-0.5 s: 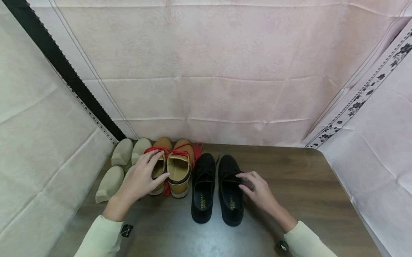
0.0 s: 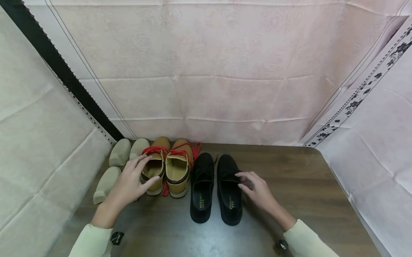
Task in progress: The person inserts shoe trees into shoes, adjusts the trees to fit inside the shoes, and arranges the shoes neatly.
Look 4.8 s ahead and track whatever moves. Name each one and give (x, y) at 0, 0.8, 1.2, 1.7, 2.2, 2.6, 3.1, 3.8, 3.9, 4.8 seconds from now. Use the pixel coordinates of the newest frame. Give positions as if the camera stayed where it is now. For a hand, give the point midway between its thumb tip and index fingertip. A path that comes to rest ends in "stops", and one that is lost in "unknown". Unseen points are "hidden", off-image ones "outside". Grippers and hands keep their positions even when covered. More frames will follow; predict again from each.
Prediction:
beige foam shoe tree: (130, 181) (130, 181) (130, 181) (130, 181) (133, 181) (133, 182) (133, 179) (130, 173) (130, 172) (137, 161)
left hand: (153, 167) (136, 171) (129, 175) (128, 180) (128, 185) (127, 185) (125, 182) (120, 178) (119, 177) (124, 168)

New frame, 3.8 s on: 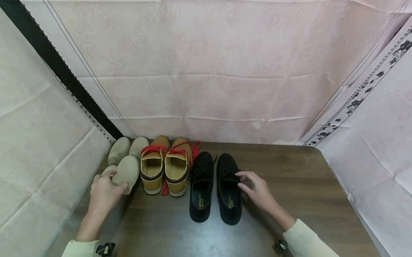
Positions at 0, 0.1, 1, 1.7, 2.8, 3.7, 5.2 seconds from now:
beige foam shoe tree: (127, 173) (127, 173) (131, 163) (148, 160) (176, 164) (196, 173) (217, 192)
left hand: (119, 177) (118, 176) (123, 167) (140, 163) (168, 167) (187, 172) (211, 188)

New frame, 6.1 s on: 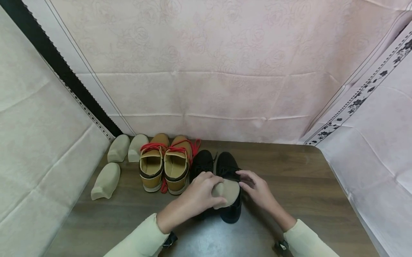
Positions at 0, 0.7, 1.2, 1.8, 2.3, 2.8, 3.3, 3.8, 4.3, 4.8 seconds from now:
beige foam shoe tree: (225, 193) (227, 194) (228, 195) (230, 192) (233, 191) (232, 190) (232, 189) (231, 186) stops
black lace-up shoe: (229, 176) (229, 177) (229, 179) (230, 179) (231, 180) (231, 180) (231, 181) (230, 186) stops
left hand: (224, 191) (228, 195) (229, 191) (232, 185) (234, 186) (231, 183) (229, 182) (229, 178) stops

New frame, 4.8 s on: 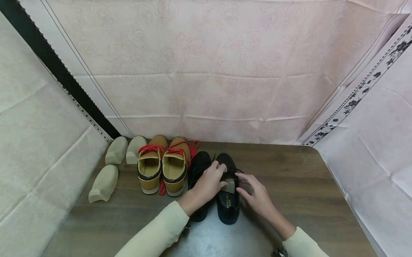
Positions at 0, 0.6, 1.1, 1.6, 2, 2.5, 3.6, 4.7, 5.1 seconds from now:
beige foam shoe tree: (229, 186) (228, 186) (228, 186) (228, 186) (228, 186) (237, 186) (261, 176) (282, 170) (289, 169)
black lace-up shoe: (228, 188) (228, 188) (228, 188) (227, 189) (228, 190) (236, 188) (259, 180) (280, 173) (286, 172)
left hand: (226, 178) (224, 176) (223, 173) (217, 165) (219, 165) (224, 165) (239, 172) (258, 177) (261, 178)
right hand: (234, 182) (235, 195) (229, 212) (229, 213) (233, 215) (243, 212) (268, 200) (288, 191) (295, 189)

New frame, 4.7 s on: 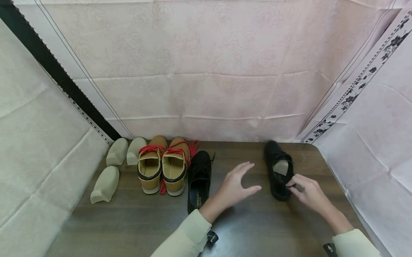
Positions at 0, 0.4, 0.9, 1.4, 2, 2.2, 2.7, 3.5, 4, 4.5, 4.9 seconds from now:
beige foam shoe tree: (281, 168) (288, 166) (296, 166) (303, 166) (305, 166) stops
black lace-up shoe: (279, 171) (285, 169) (293, 169) (300, 169) (302, 169) stops
left hand: (256, 175) (260, 176) (263, 179) (264, 180) (265, 181) (263, 179) (257, 176) (238, 172) (221, 170) (203, 168) (192, 169)
right hand: (287, 188) (294, 186) (302, 185) (310, 185) (314, 185) (314, 185) (313, 182) (279, 177) (259, 179) (239, 180) (223, 178)

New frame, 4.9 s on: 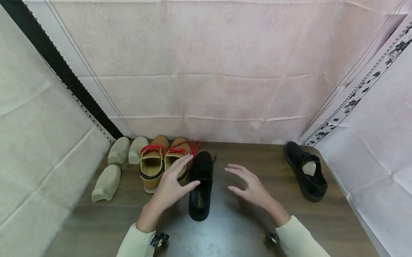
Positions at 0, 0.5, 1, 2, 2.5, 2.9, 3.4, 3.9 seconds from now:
left hand: (195, 169) (181, 170) (165, 169) (137, 167) (119, 170) (111, 173) (105, 180) (102, 188)
right hand: (225, 179) (212, 178) (207, 177) stops

